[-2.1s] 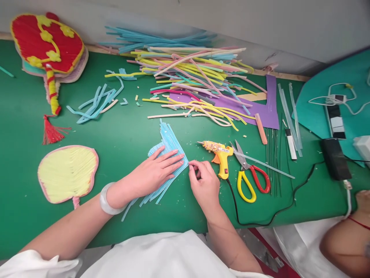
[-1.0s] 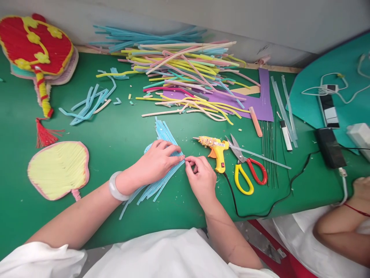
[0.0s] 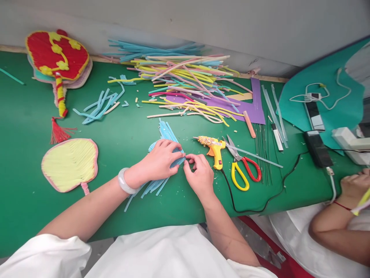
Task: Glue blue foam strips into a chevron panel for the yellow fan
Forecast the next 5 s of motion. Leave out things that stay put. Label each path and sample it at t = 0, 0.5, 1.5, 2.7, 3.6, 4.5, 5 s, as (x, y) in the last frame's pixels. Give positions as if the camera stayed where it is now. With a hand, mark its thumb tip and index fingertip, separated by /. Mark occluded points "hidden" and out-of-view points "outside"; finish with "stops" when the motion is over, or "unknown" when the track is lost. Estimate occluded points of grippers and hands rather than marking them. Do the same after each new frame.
blue chevron panel of strips: (170, 140) (169, 138) (167, 154) stops
right hand: (187, 161)/(186, 158) (185, 163)/(186, 158) (165, 191)/(160, 188) (163, 189)/(157, 185) (178, 182)/(172, 174) (169, 188)/(161, 183) (164, 188)/(158, 184)

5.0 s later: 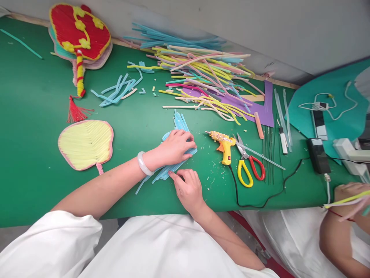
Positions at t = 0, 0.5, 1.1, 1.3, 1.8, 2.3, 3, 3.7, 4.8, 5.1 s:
blue chevron panel of strips: (179, 145) (182, 154) (185, 139) (185, 139) (183, 136) (184, 148) (178, 148) (178, 149) (176, 149) (179, 150)
left hand: (191, 154)/(194, 149) (189, 144)/(198, 139) (189, 155)/(201, 146) (190, 155)/(201, 146) (188, 160)/(201, 155) (191, 145)/(196, 136) (164, 155)/(157, 163) (170, 174)/(172, 171) (156, 169)/(160, 170) (156, 169)/(160, 166)
right hand: (175, 176)/(169, 172) (175, 176)/(169, 172) (174, 175)/(169, 172) (174, 175)/(169, 172) (173, 175)/(169, 173) (175, 176)/(169, 173) (176, 177)/(169, 173) (202, 160)/(197, 153) (192, 162)/(188, 161) (202, 157)/(195, 152)

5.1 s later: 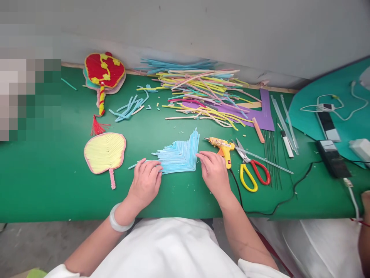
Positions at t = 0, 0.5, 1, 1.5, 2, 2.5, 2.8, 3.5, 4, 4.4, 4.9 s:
blue chevron panel of strips: (180, 155) (181, 160) (185, 160) (184, 160) (183, 157) (183, 158) (182, 159) (181, 166) stops
yellow fan with pink rim: (105, 152) (105, 152) (105, 152) (105, 152) (105, 152) (105, 152) (105, 152) (103, 152) (113, 154) (167, 160) (178, 160)
left hand: (160, 172)/(163, 169) (161, 169)/(165, 164) (176, 172)/(181, 161) (178, 174)/(183, 160) (180, 176)/(184, 160) (181, 176)/(184, 160) (180, 174)/(183, 157) (127, 170)/(124, 171) (118, 176)/(114, 182) (172, 193)/(164, 193) (180, 188)/(174, 190)
right hand: (202, 161)/(195, 156) (194, 168)/(191, 166) (192, 171)/(188, 165) (190, 173)/(187, 162) (186, 174)/(182, 161) (187, 174)/(185, 159) (187, 173)/(184, 158) (199, 172)/(198, 159) (205, 173)/(202, 164) (206, 177)/(202, 168) (210, 177)/(206, 170)

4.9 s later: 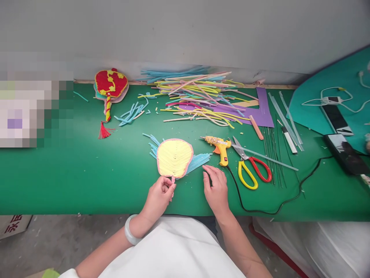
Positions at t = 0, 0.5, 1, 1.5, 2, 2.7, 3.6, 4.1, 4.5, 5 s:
blue chevron panel of strips: (195, 161) (195, 161) (195, 161) (181, 162) (209, 135) (174, 159) (175, 159) (169, 156) (172, 157) (175, 159)
yellow fan with pink rim: (175, 158) (137, 154) (151, 148) (161, 145) (165, 157) (176, 165) stops
left hand: (176, 184)/(171, 187) (150, 178)/(143, 181) (160, 174)/(154, 176) (165, 167)/(161, 170) (167, 183)/(162, 186) (154, 170)/(151, 167) (173, 184)/(179, 176) (173, 184)/(177, 180) (173, 183)/(179, 177) (164, 181)/(168, 171)
right hand: (206, 174)/(202, 167) (200, 165)/(198, 153) (210, 167)/(215, 162) (187, 162)/(192, 169) (209, 140)/(213, 147) (183, 159)/(188, 162) (196, 157)/(201, 155) (167, 170)/(168, 152) (180, 162)/(179, 148) (221, 172)/(217, 166)

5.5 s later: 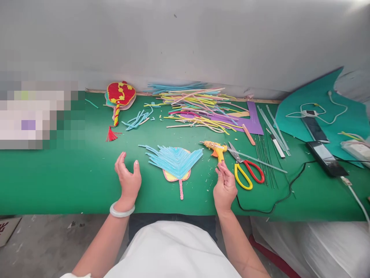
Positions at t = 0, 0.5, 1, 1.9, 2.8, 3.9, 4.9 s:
single light blue strip: hidden hidden hidden hidden (135, 119) (192, 171) (201, 174)
left hand: (137, 161)/(126, 153) (138, 163)/(137, 169) (172, 184)/(177, 174) (176, 186)/(179, 175) (131, 122)/(131, 120) (179, 168)/(177, 168) (185, 187)/(184, 193)
right hand: (220, 173)/(220, 168) (224, 172)/(218, 170) (220, 171)/(217, 169) (217, 171)/(214, 169) (218, 170)/(213, 169) (194, 174)/(188, 173) (205, 170)/(200, 173)

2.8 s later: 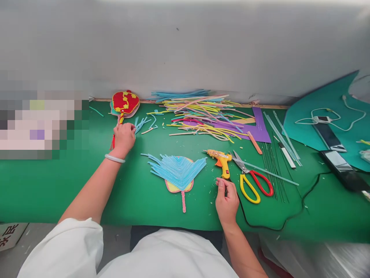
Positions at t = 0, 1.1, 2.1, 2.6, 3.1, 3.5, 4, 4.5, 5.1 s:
blue chevron panel of strips: (179, 171) (179, 171) (179, 171) (179, 171) (179, 171) (179, 171) (179, 171) (187, 171) (179, 170)
single light blue strip: (138, 127) (194, 184) (204, 186) (206, 191) (203, 180) (201, 180) (207, 183) (216, 180) (206, 171)
left hand: (134, 130)/(135, 128) (181, 181)/(179, 180) (187, 201)/(186, 206) (186, 208)/(185, 214) (188, 202)/(187, 208) (187, 202)/(187, 208) (187, 200)/(187, 207) (180, 164)/(186, 157) (173, 194)/(183, 189)
right hand: (222, 183)/(217, 180) (196, 187)/(191, 185) (208, 182)/(203, 185) (211, 184)/(207, 188) (200, 183)/(198, 187) (194, 187)/(194, 191) (201, 183)/(199, 189) (208, 178)/(206, 182) (198, 173)/(200, 178)

